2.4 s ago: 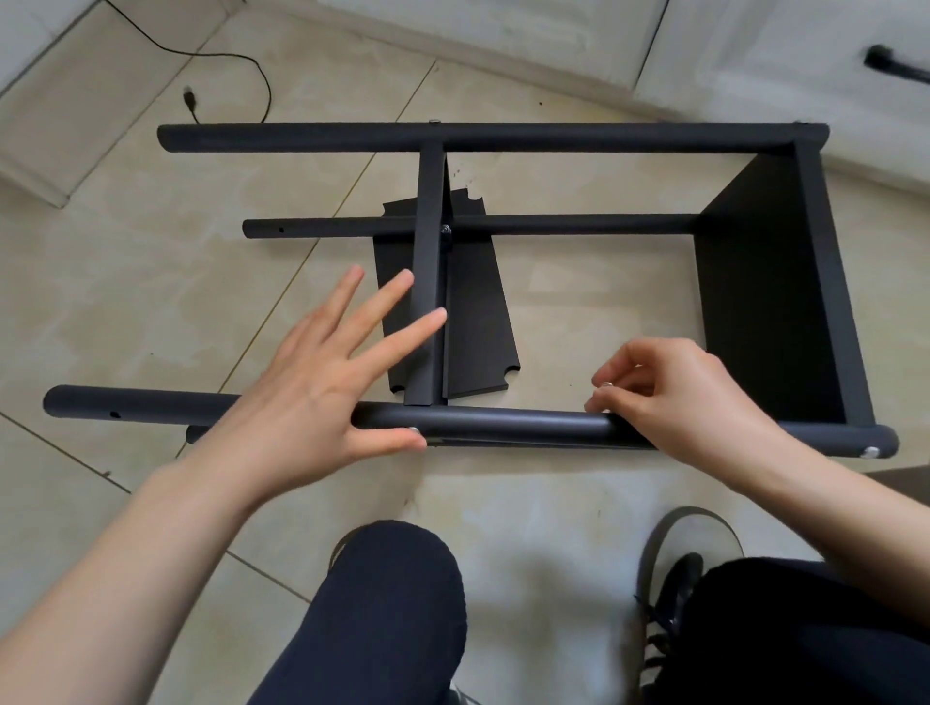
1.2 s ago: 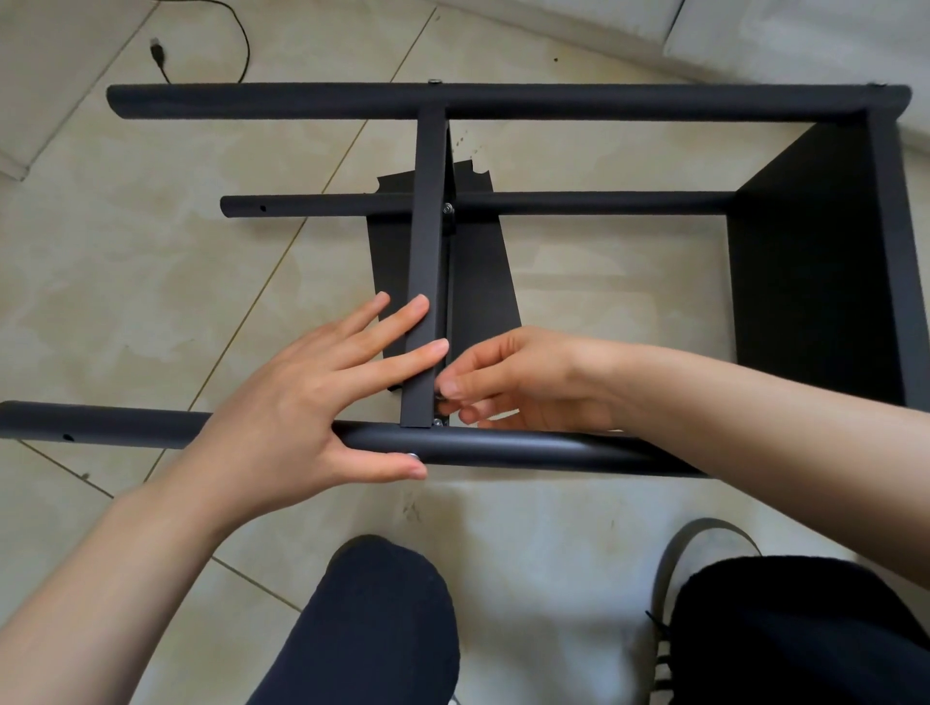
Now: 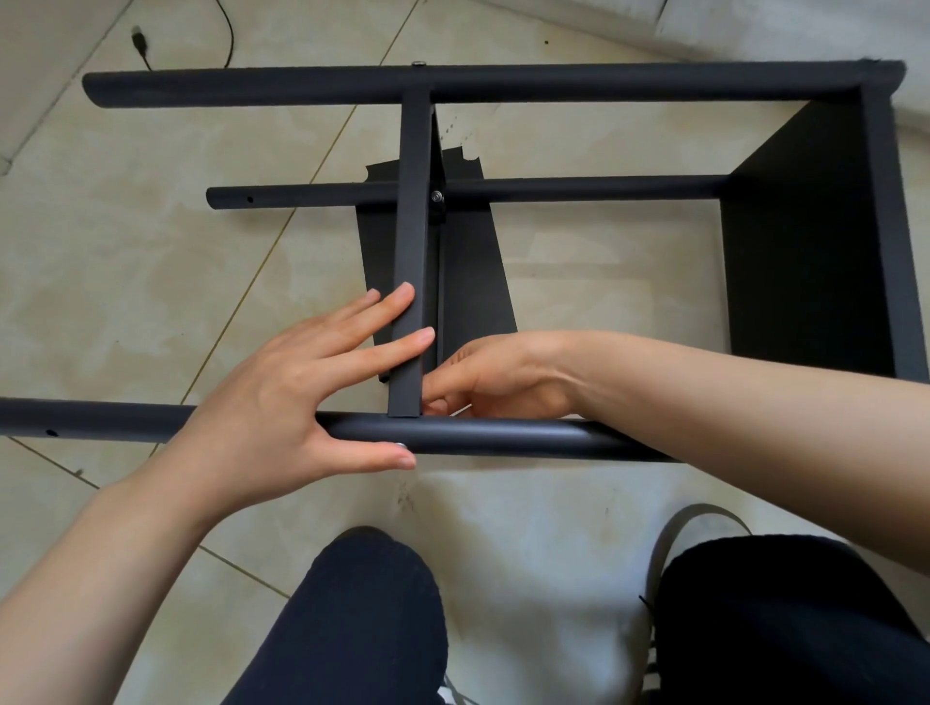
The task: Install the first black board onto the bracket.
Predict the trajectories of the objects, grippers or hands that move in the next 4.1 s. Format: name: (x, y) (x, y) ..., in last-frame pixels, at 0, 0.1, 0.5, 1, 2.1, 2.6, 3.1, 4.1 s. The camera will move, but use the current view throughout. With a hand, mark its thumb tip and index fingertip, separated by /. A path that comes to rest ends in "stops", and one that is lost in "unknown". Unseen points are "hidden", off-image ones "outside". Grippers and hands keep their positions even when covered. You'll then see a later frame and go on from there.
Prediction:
right hand: (410, 410)/(423, 425) (409, 401)/(409, 418) (413, 403)/(415, 420) (409, 407)/(416, 420) (417, 407)/(427, 422) (411, 412)/(421, 425) (419, 408)/(432, 418) (419, 391)/(431, 416)

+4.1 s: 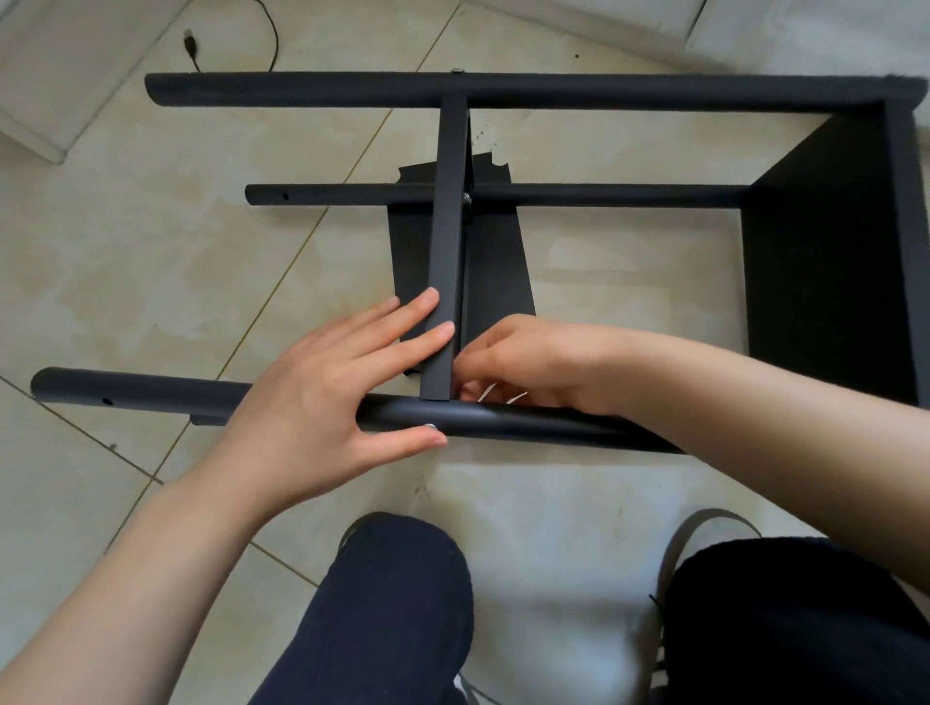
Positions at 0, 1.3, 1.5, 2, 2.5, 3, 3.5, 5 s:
black four-post shelf rack: (458, 262) (448, 260) (458, 247) (542, 109) (801, 21) (879, 98) (742, 189) outside
left hand: (445, 433)/(448, 319) (326, 372)/(324, 367) (326, 381)/(321, 362) unknown
right hand: (448, 379)/(459, 402) (493, 424)/(479, 396) (520, 436)/(503, 401) outside/(880, 435) outside unknown

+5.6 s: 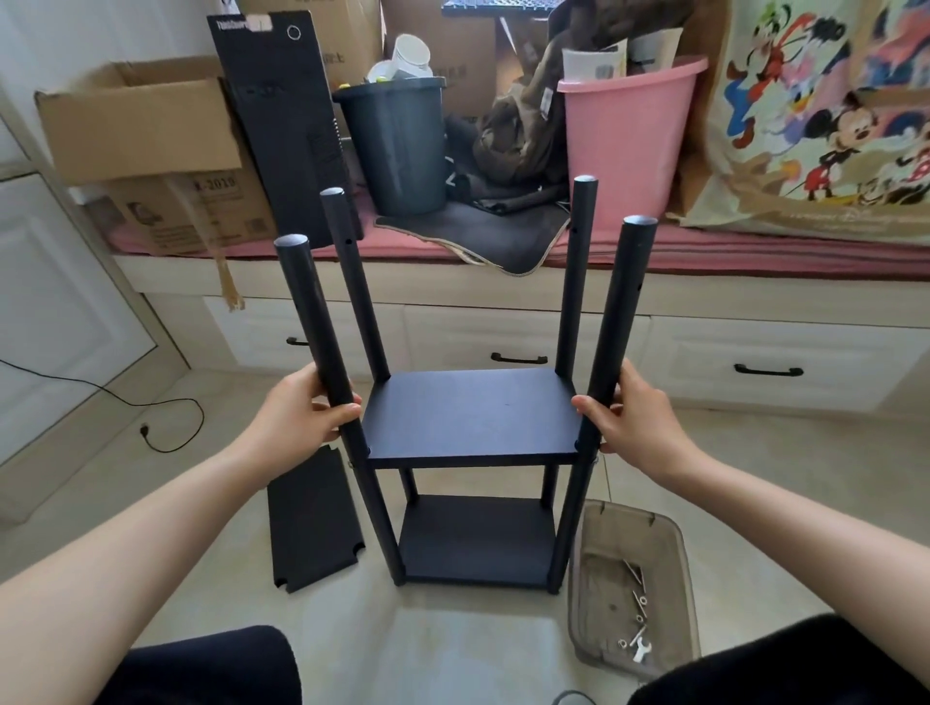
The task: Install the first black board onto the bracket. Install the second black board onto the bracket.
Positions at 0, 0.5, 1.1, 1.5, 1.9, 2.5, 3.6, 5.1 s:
black four-post shelf rack: (474, 416) (460, 418) (458, 399) stops
black board with notched corners: (314, 519) (314, 519) (314, 519) (314, 519) (308, 514) (291, 516) (152, 433) (447, 170)
left hand: (356, 406)/(350, 391) (347, 413)/(348, 395) (242, 514)/(250, 512) (256, 572)/(263, 568) (284, 577)/(270, 571) (263, 551)/(260, 561) outside/(18, 445) (273, 122)/(284, 149)
right hand: (575, 397)/(588, 372) (578, 452)/(602, 466) (394, 538)/(401, 558) (324, 567)/(343, 565) (348, 555)/(360, 551) (313, 542)/(329, 547) (199, 412)/(214, 423) (594, 146)/(586, 149)

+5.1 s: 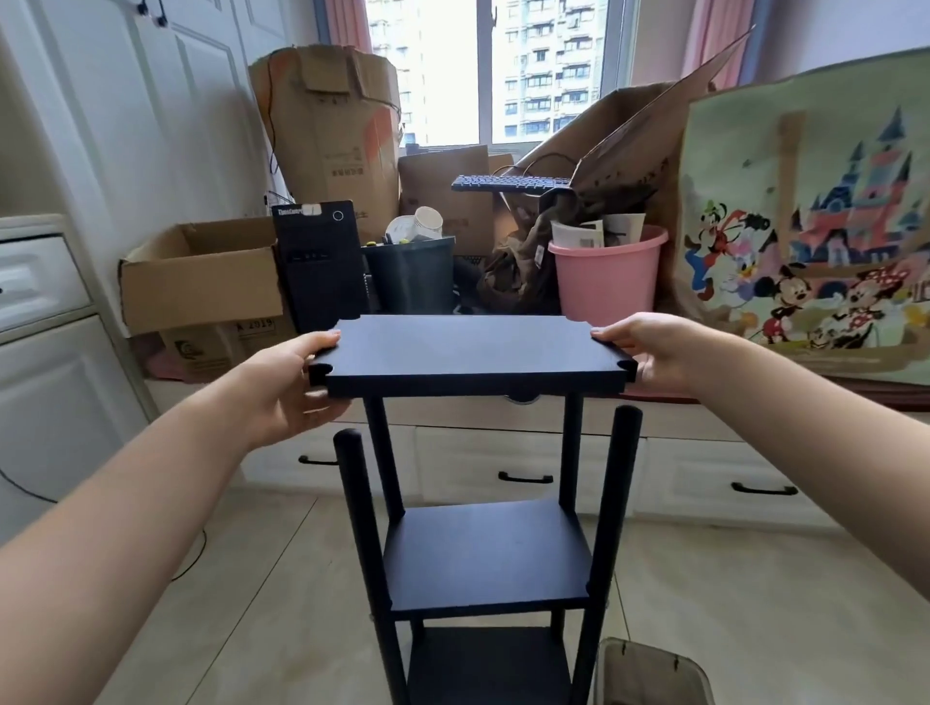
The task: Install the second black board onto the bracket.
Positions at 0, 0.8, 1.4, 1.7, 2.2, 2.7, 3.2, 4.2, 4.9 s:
black board with notched corners: (472, 350) (481, 382) (489, 389) (486, 389) (485, 392) (481, 395) (478, 397) stops
left hand: (346, 336)/(350, 349) (360, 372)/(363, 384) (368, 383)/(371, 401) (369, 386)/(373, 404) (368, 389)/(373, 408) (368, 391)/(372, 409) (363, 388)/(369, 408) (364, 390)/(371, 411) (367, 397)/(372, 419)
right hand: (590, 343)/(585, 345) (592, 372)/(582, 372) (594, 373)/(586, 376) (593, 373)/(587, 377) (591, 373)/(586, 376) (585, 364)/(581, 373) (600, 358)/(577, 398) (592, 395)/(588, 413) (596, 401)/(581, 414)

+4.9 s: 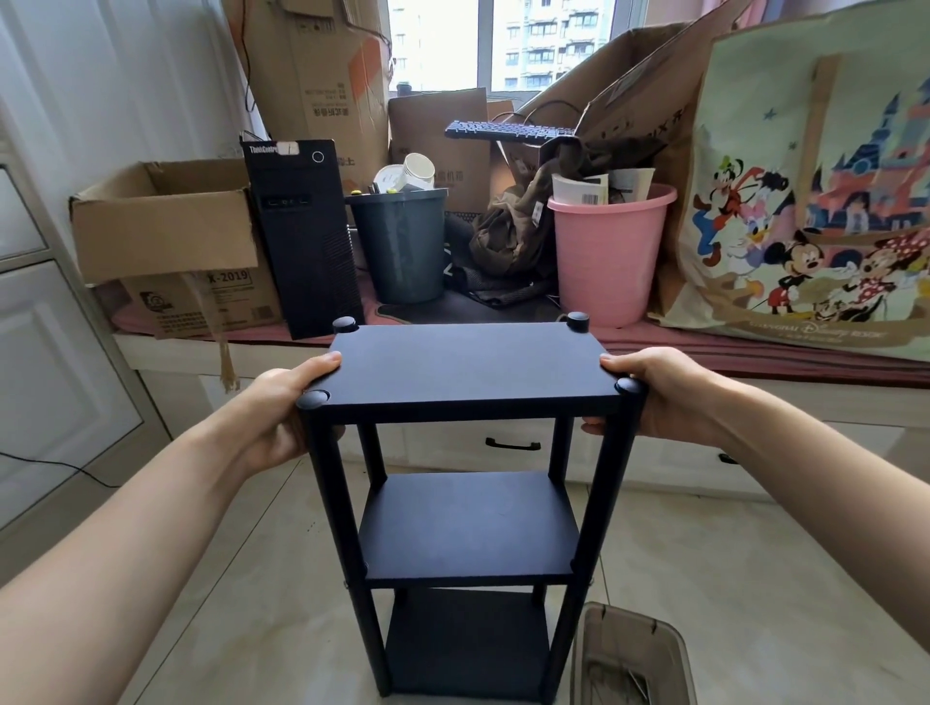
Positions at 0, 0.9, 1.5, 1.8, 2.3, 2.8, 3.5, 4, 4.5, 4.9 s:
black four-post shelf rack: (469, 526) (469, 526) (469, 526) (469, 526) (469, 526) (457, 535) (462, 533) (461, 535) (451, 543) (452, 533)
black board with notched corners: (469, 366) (470, 368) (469, 368) (469, 370) (462, 370) (464, 370) (473, 366) (478, 387) (471, 407) (465, 409)
left hand: (344, 355)/(349, 380) (342, 390)/(353, 400) (340, 391)/(348, 400) (341, 394)/(352, 402) (317, 376)/(339, 406) (302, 383)/(361, 409) (328, 359)/(358, 378) (337, 388)/(363, 399) (340, 400)/(372, 412) (349, 406)/(361, 415)
right hand: (596, 367)/(579, 380) (588, 370)/(582, 387) (589, 370)/(579, 386) (591, 372)/(583, 388) (593, 362)/(601, 367) (358, 413)/(346, 371) (389, 410)/(353, 373) (401, 432)/(360, 392) (396, 453)/(352, 406) (451, 453)/(473, 454)

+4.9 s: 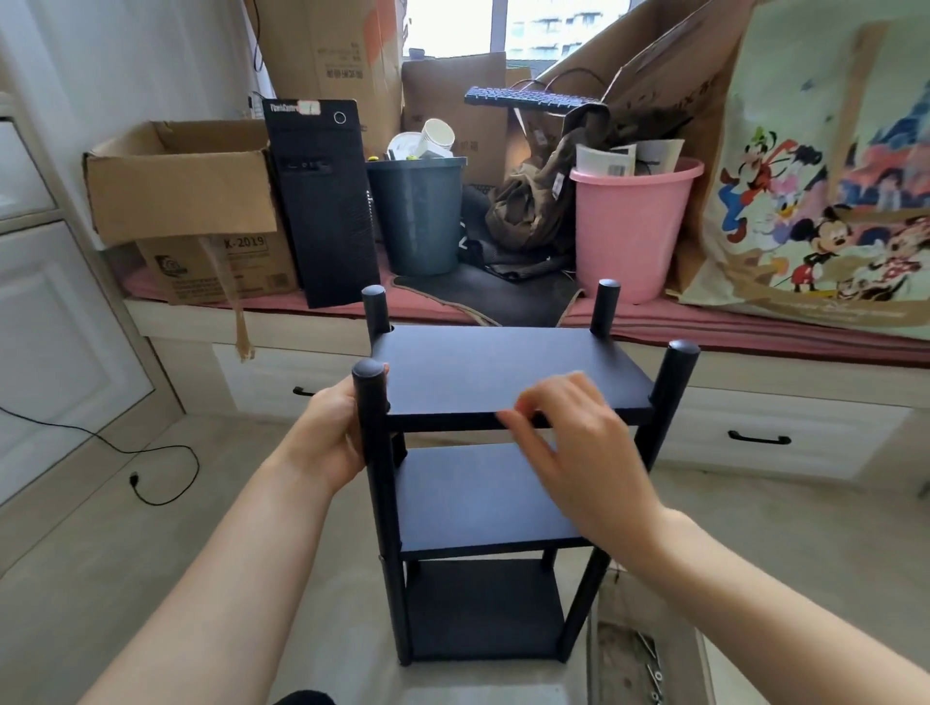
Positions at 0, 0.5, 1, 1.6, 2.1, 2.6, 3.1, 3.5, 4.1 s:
black four-post shelf rack: (480, 497) (497, 503) (498, 504) (488, 510) (490, 529) (470, 541) (495, 535) (503, 552) (508, 553)
black board with notched corners: (506, 372) (508, 374) (512, 376) (491, 379) (486, 386) (490, 389) (521, 385) (524, 402) (530, 402)
left hand: (391, 366)/(402, 376) (388, 371)/(399, 368) (383, 373)/(406, 373) (408, 409)/(405, 417) (450, 443)/(443, 452) (427, 412)/(453, 403) (393, 465)/(379, 390) (459, 524)/(466, 420) (479, 490)/(467, 427)
right hand: (504, 410)/(523, 412) (639, 453)/(690, 342) (632, 412)/(685, 338) (629, 391)/(658, 381) (528, 398)/(519, 386) (514, 395)/(509, 391) (563, 402)/(540, 400) (567, 412)/(547, 418) (572, 407)/(552, 416)

